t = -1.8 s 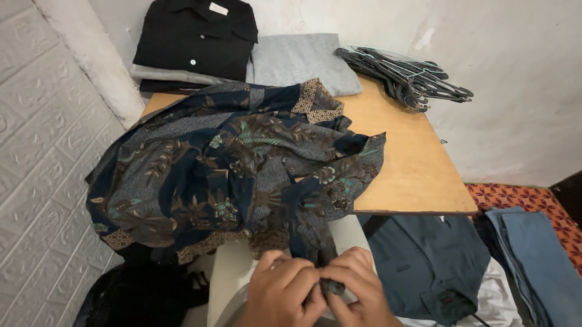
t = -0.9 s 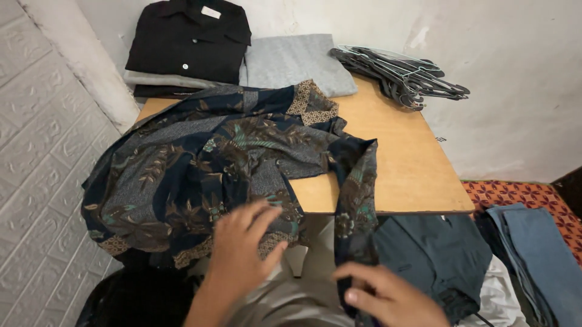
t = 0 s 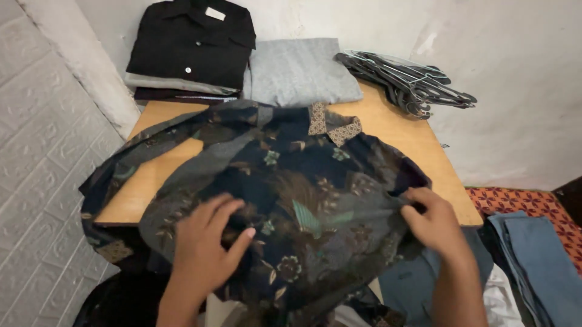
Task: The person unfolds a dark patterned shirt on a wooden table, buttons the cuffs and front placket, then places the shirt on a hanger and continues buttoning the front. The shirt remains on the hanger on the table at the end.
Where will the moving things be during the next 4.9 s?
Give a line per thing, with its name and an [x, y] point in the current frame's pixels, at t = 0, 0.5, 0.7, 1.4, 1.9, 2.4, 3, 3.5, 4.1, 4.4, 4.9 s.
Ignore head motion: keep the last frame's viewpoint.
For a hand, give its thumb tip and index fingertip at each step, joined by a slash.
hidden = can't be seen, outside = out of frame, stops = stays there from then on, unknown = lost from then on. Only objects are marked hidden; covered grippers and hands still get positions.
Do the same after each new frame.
dark patterned batik shirt: [286, 213] [309, 227] [313, 226] [328, 197] [311, 157] [311, 162] [313, 158] [313, 152] [313, 157] stops
left hand: [249, 234]/[246, 211] [281, 271]/[283, 258] [299, 217]/[301, 202] [305, 122]/[293, 115] [282, 87]/[275, 67] [310, 131]/[311, 117] [310, 107]/[310, 106] [310, 105]/[308, 94] [307, 98]/[309, 99] stops
right hand: [407, 208]/[401, 202] [389, 191]/[390, 192] [354, 181]/[358, 160] [351, 121]/[361, 99] [353, 60]/[352, 45] [320, 109]/[319, 101] [320, 112]/[320, 109] [322, 94]/[322, 91] [313, 95]/[314, 94] stops

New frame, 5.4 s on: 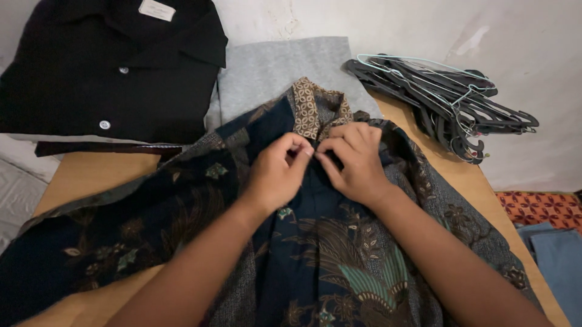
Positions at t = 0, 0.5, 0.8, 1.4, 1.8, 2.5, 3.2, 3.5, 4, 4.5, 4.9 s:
left hand: [307, 150]/[309, 149] [309, 154]/[306, 150] [312, 154]/[305, 155] [317, 159]/[311, 157] [316, 162]/[310, 165] [312, 161]/[306, 171] [313, 163]/[309, 168] [316, 164]/[310, 169] [304, 157]/[305, 125] [323, 189]/[315, 145] [322, 192]/[311, 176]
right hand: [317, 152]/[320, 149] [319, 150]/[322, 149] [321, 148]/[325, 148] [321, 146]/[324, 145] [319, 149]/[323, 150] [321, 155]/[322, 151] [321, 160]/[320, 151] [321, 156]/[320, 149] [351, 158]/[355, 155] [333, 174]/[335, 168] [326, 189]/[322, 172]

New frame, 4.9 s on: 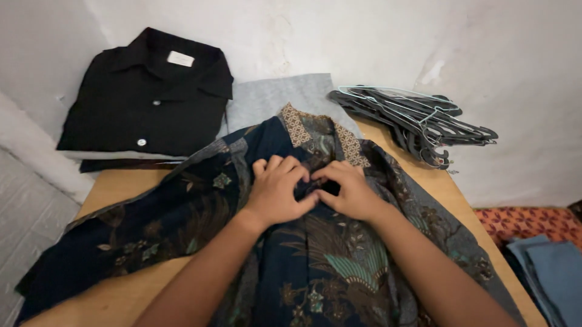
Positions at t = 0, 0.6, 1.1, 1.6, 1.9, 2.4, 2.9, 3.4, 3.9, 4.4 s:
left hand: [313, 196]/[303, 183] [302, 184]/[304, 185] [309, 180]/[312, 178] [312, 184]/[316, 184] [311, 186]/[314, 184] [300, 196]/[303, 180] [314, 224]/[307, 218] [307, 217]/[310, 217] [308, 218]/[307, 219] [307, 220]/[307, 220]
right hand: [317, 194]/[313, 180] [320, 186]/[322, 187] [317, 183]/[321, 181] [320, 184]/[319, 181] [323, 184]/[320, 175] [341, 179]/[351, 185] [320, 214]/[317, 214] [315, 217]/[318, 214] [331, 210]/[334, 211] [324, 214]/[317, 224]

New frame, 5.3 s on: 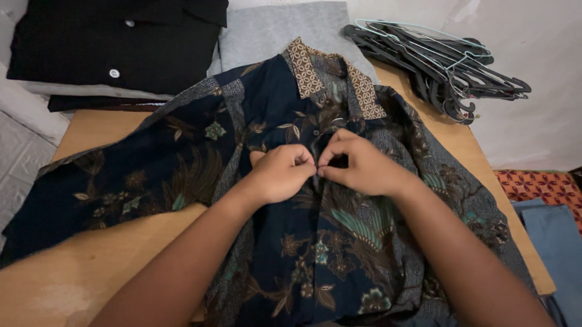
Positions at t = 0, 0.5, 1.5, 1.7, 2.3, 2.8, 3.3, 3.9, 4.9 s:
dark patterned batik shirt: [318, 207] [318, 207] [318, 207] [319, 205] [316, 205] [316, 199] [305, 186] [308, 181] [318, 225]
left hand: [312, 168]/[312, 173] [313, 169]/[314, 173] [312, 166]/[306, 153] [314, 166]/[308, 155] [313, 164]/[320, 146] [315, 194]/[307, 144] [296, 167]/[298, 144] [297, 217]/[295, 175] [145, 300]/[128, 288]
right hand: [323, 172]/[323, 169] [319, 172]/[325, 170] [322, 167]/[324, 164] [326, 166]/[327, 165] [325, 169]/[328, 162] [338, 176]/[350, 161] [323, 194]/[320, 185] [374, 220]/[359, 181] [507, 299]/[521, 306]

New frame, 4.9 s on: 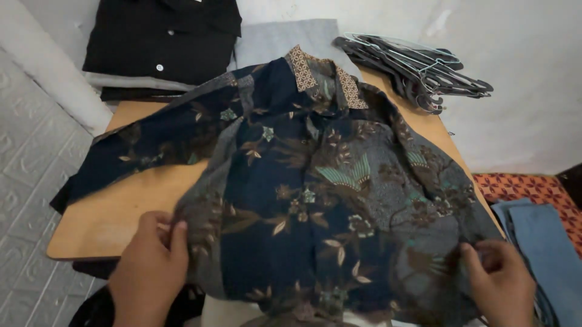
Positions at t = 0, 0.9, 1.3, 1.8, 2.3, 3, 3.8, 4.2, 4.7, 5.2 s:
dark patterned batik shirt: [311, 182] [311, 157] [313, 153] [315, 149] [312, 148] [312, 148] [316, 148] [313, 146] [315, 151] [316, 153]
left hand: [180, 226]/[167, 219] [302, 140]/[303, 124] [310, 145]/[302, 126] [312, 143]/[305, 144] [306, 137]/[307, 145] [305, 134]/[305, 143] [311, 162]/[306, 160] [321, 174]/[309, 174] [319, 177]/[310, 180] [317, 175]/[304, 180]
right hand: [466, 246]/[478, 254] [314, 139]/[324, 129] [323, 134]/[319, 132] [325, 126]/[324, 119] [315, 138]/[314, 134] [315, 138]/[312, 136] [335, 134]/[328, 134] [324, 162]/[317, 164] [318, 184]/[326, 182] [331, 180]/[327, 180]

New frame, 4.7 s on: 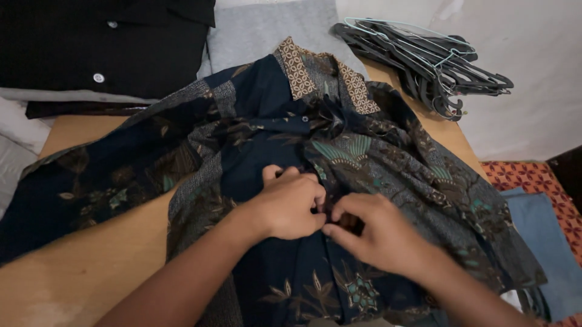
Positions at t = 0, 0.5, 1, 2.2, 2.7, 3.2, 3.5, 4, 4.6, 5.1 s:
dark patterned batik shirt: [320, 184] [321, 186] [327, 186] [323, 199] [331, 201] [322, 203] [315, 209] [321, 230] stops
left hand: [326, 218]/[314, 220] [323, 216]/[307, 221] [334, 219]/[318, 223] [325, 229]/[326, 231] [331, 248]/[336, 240] [337, 308]/[339, 296] [344, 326]/[340, 306] outside outside outside
right hand: [326, 230]/[337, 228] [340, 220]/[336, 221] [335, 222]/[339, 219] [338, 229]/[340, 232] [352, 224]/[343, 222] [355, 311]/[354, 295] outside/[355, 316] outside outside outside

